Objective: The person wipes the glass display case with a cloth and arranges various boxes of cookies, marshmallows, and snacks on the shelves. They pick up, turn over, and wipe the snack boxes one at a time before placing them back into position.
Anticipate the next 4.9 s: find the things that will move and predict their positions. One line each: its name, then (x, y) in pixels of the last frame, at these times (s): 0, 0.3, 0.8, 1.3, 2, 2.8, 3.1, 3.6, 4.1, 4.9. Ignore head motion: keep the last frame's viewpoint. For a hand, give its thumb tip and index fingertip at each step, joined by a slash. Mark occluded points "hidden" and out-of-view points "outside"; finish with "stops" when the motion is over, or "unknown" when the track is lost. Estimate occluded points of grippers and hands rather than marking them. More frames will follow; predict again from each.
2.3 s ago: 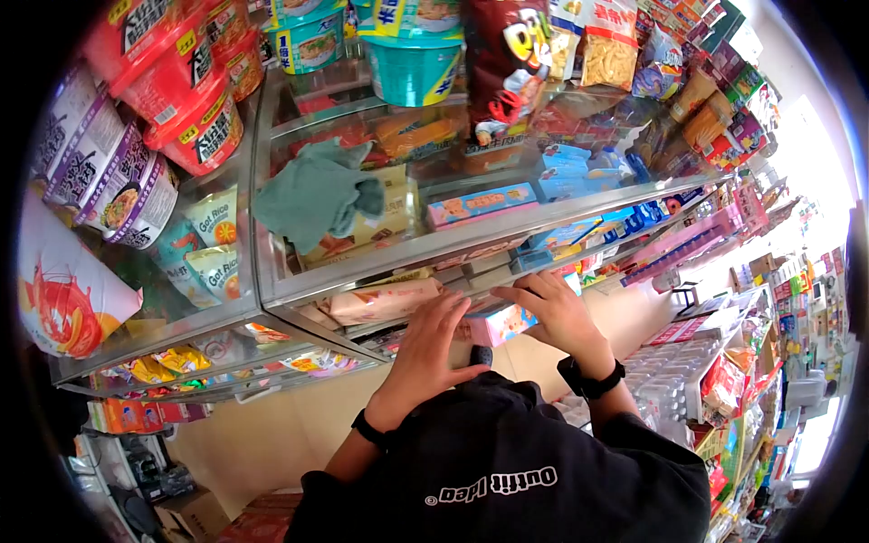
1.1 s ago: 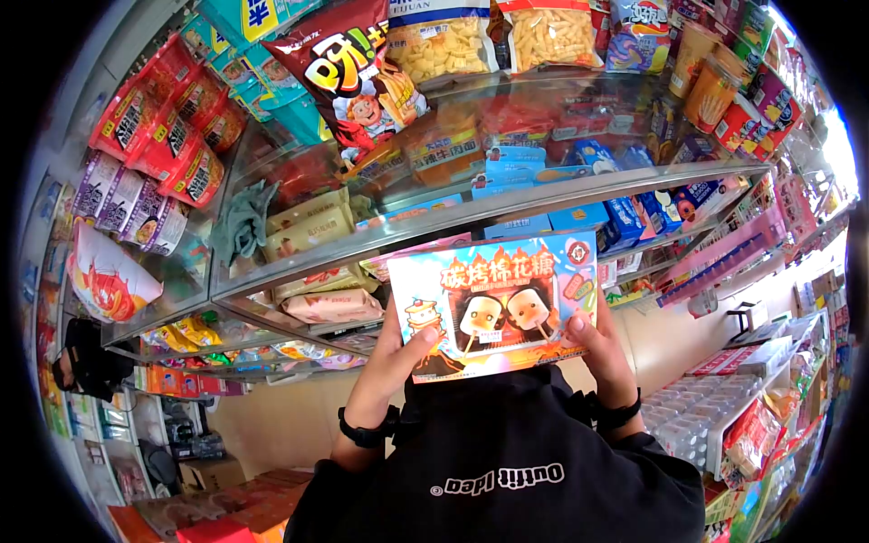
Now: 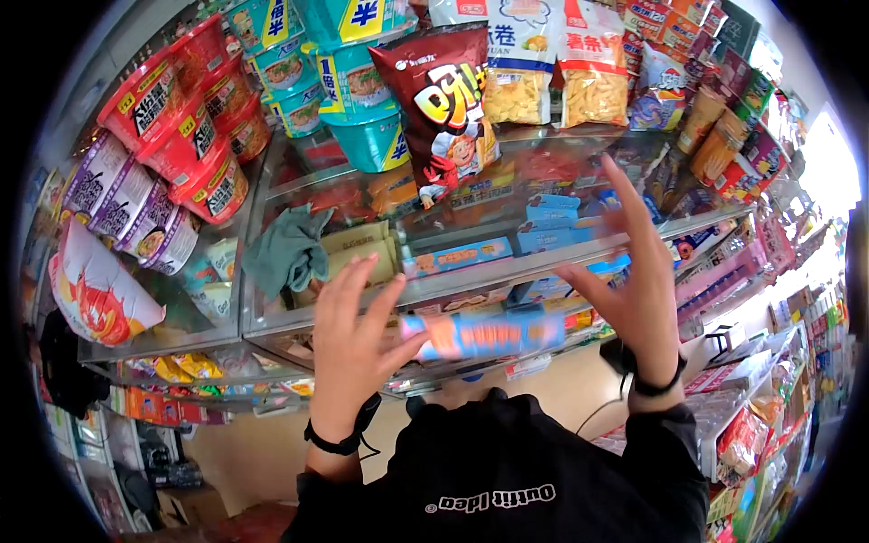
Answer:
blue marshmallow box: (482, 335) (473, 404) (473, 404) (473, 404) (473, 404) (473, 404) (473, 404) (473, 404) (473, 404) (480, 411)
dark red chip bag: (443, 109) (443, 109) (443, 109) (437, 115) (694, 88) (630, 95) (637, 106) stops
left hand: (415, 331)/(398, 277) (411, 301)/(393, 258) (411, 298)/(391, 255) (415, 304)/(394, 263) (415, 306)/(393, 262) (419, 306)/(393, 262) (416, 307)/(401, 262) (482, 414)/(488, 405) (454, 459)/(452, 454) (463, 424)/(459, 411)
right hand: (557, 266)/(609, 162) (507, 195)/(530, 123) (528, 224)/(543, 133) (437, 151)/(464, 55) (681, 86)/(718, 76) (635, 131)/(643, 82) (668, 145)/(680, 104) (651, 392)/(644, 385) (474, 469)/(468, 465) (469, 424)/(479, 426)

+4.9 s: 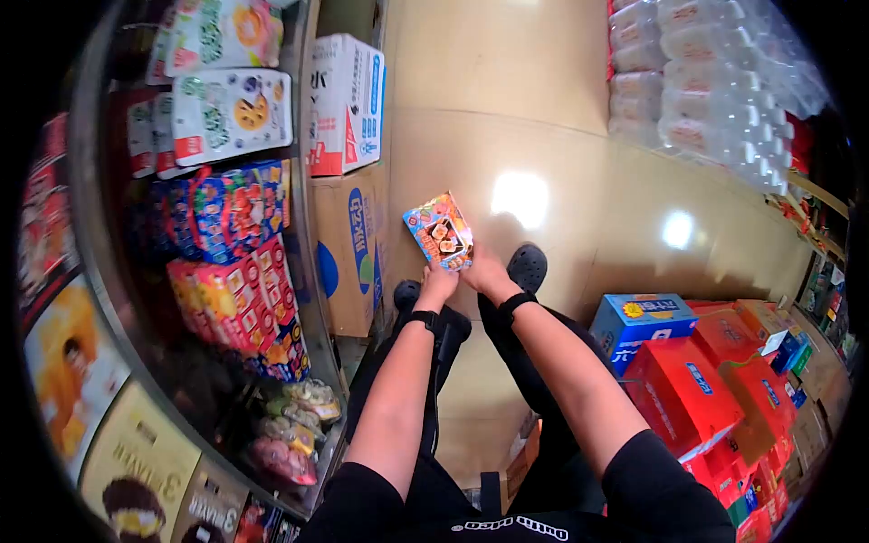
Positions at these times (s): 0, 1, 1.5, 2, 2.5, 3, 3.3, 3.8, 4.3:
blue marshmallow box: (440, 232) (638, 357) hidden hidden hidden hidden hidden hidden hidden
left hand: (457, 265)/(431, 257) (575, 339)/(541, 292) unknown
right hand: (461, 264)/(476, 235) (670, 388)/(725, 297) unknown

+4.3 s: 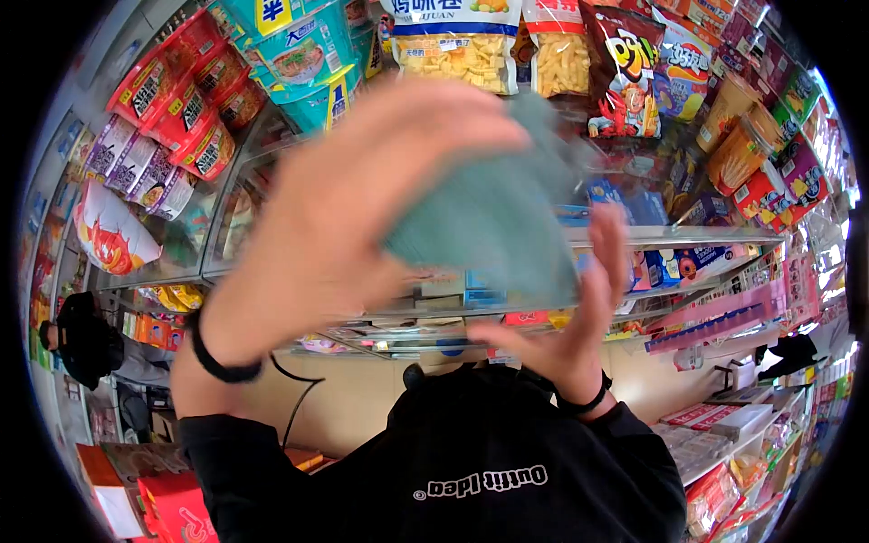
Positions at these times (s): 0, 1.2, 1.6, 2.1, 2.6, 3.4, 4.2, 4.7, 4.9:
blue marshmallow box: hidden (410, 187) (411, 205) (430, 195) (302, 167) (149, 330) (158, 272) (145, 278) (143, 301)
green cleaning cloth: (496, 210) (345, 246) (487, 216) (571, 223) (573, 220) (546, 209) (531, 184) (315, 210) (575, 184)
left hand: (402, 172)/(464, 99) (322, 271)/(330, 249) (349, 262)/(351, 242) (454, 284)/(452, 210) (256, 218)/(251, 200) (147, 361)/(150, 336) (136, 293)/(146, 275) (152, 302)/(127, 302) (127, 319)/(133, 306)
right hand: (494, 285)/(532, 220) (334, 253)/(345, 205) (495, 235)/(467, 185) (599, 214)/(591, 171) (545, 240)/(574, 189) (549, 211)/(573, 174) (513, 185)/(557, 183) (291, 245)/(275, 213) (555, 190)/(591, 176)

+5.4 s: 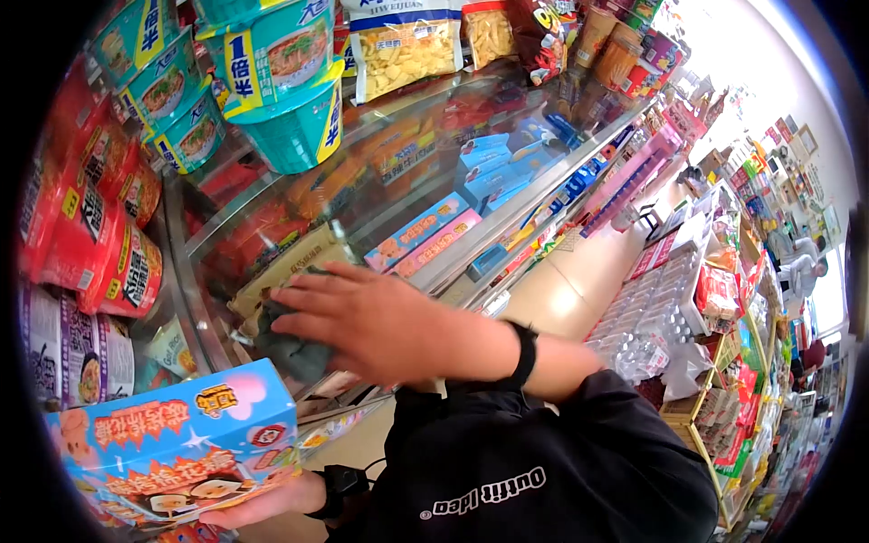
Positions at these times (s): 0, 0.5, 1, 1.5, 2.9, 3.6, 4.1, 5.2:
blue marshmallow box: (174, 451) (199, 484) (200, 484) (221, 508) (434, 197) (491, 196) (512, 233) (178, 542)
green cleaning cloth: (296, 342) (520, 101) (519, 135) (374, 204) (586, 178) (573, 127) (573, 127) (559, 116)
left hand: (192, 510)/(161, 474) (221, 529)/(190, 501) (224, 536)/(199, 507) outside/(202, 522) (487, 252)/(427, 227) (539, 280)/(475, 232) (509, 298)/(397, 275) outside
right hand: (338, 349)/(289, 311) (490, 123)/(486, 91) (528, 144)/(537, 114) (406, 236)/(368, 188) (588, 176)/(581, 149) (602, 178)/(569, 117) (594, 235)/(574, 149) (561, 137)/(558, 110)

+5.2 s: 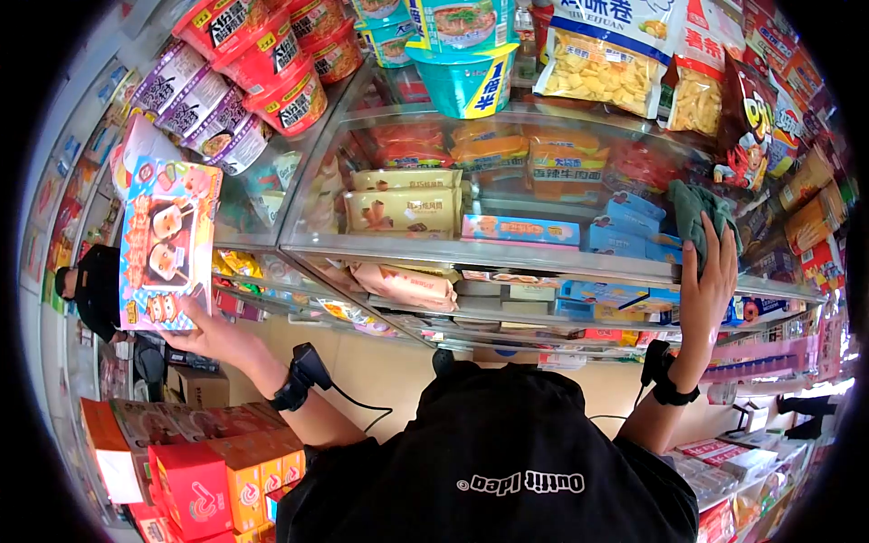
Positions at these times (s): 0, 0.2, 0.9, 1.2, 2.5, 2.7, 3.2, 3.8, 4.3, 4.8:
blue marshmallow box: (170, 244) (196, 206) (236, 198) stops
pink marshmallow box: (516, 244) (516, 244) (520, 249) (518, 253) (473, 241) (489, 242) (484, 237) (504, 210) (460, 178) (248, 193)
green cleaning cloth: (702, 217) (701, 216) (694, 227) (694, 227) (662, 225) (665, 213) (607, 179) (608, 175) (560, 193) (555, 215)
left hand: (178, 294)/(162, 304) (212, 258)/(168, 278) (243, 297)/(203, 304) (385, 359)/(363, 350) (403, 254)/(402, 220) (410, 257)/(398, 240) (436, 280)/(390, 240) (437, 216)/(432, 183) (389, 198)/(377, 168) (237, 267)/(204, 271)
right hand: (691, 242)/(707, 213) (694, 243)/(707, 214) (540, 291)/(543, 270) (521, 293)/(525, 274) (651, 239)/(676, 220) (649, 233)/(673, 208) (616, 206)/(619, 170) (602, 189)/(628, 150) (553, 219)/(564, 181) (557, 235)/(558, 194)

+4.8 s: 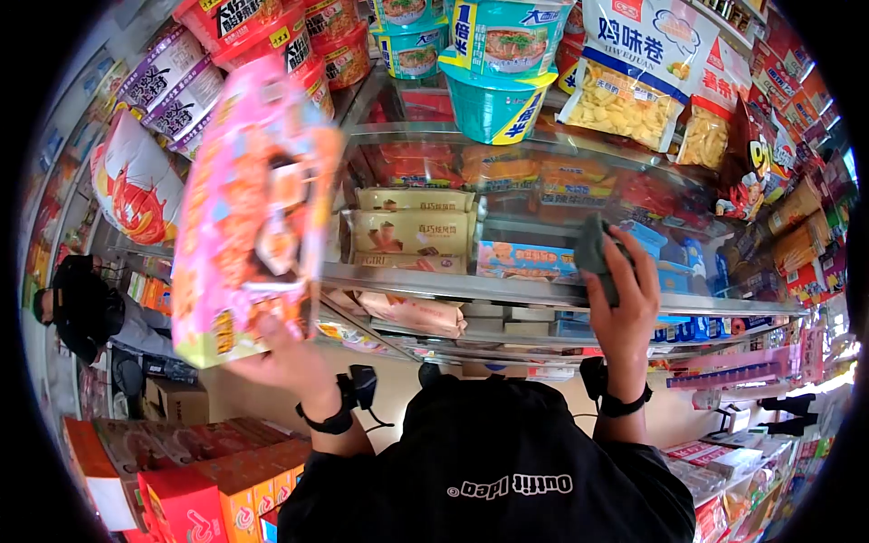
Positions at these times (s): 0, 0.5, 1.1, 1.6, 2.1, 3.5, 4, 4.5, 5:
blue marshmallow box: (527, 259) (527, 259) (527, 259) (522, 273) (536, 414) (252, 204) (299, 205) stops
green cleaning cloth: (597, 258) (677, 238) (677, 240) (676, 241) (676, 240) (668, 238) (588, 220) (599, 236) (599, 236)
left hand: (253, 307)/(209, 308) (235, 278)/(187, 278) (492, 341)/(490, 328) (529, 281)/(537, 262) (476, 401)/(512, 368) (255, 255)/(197, 262) (596, 309)/(583, 230) (596, 280)/(580, 222) unknown
right hand: (591, 273)/(599, 237) (667, 246)/(686, 222) (674, 245)/(688, 221) (674, 249)/(688, 225) (674, 248)/(686, 222) (674, 247)/(686, 221) (597, 311)/(649, 230) (679, 383)/(682, 371) unknown

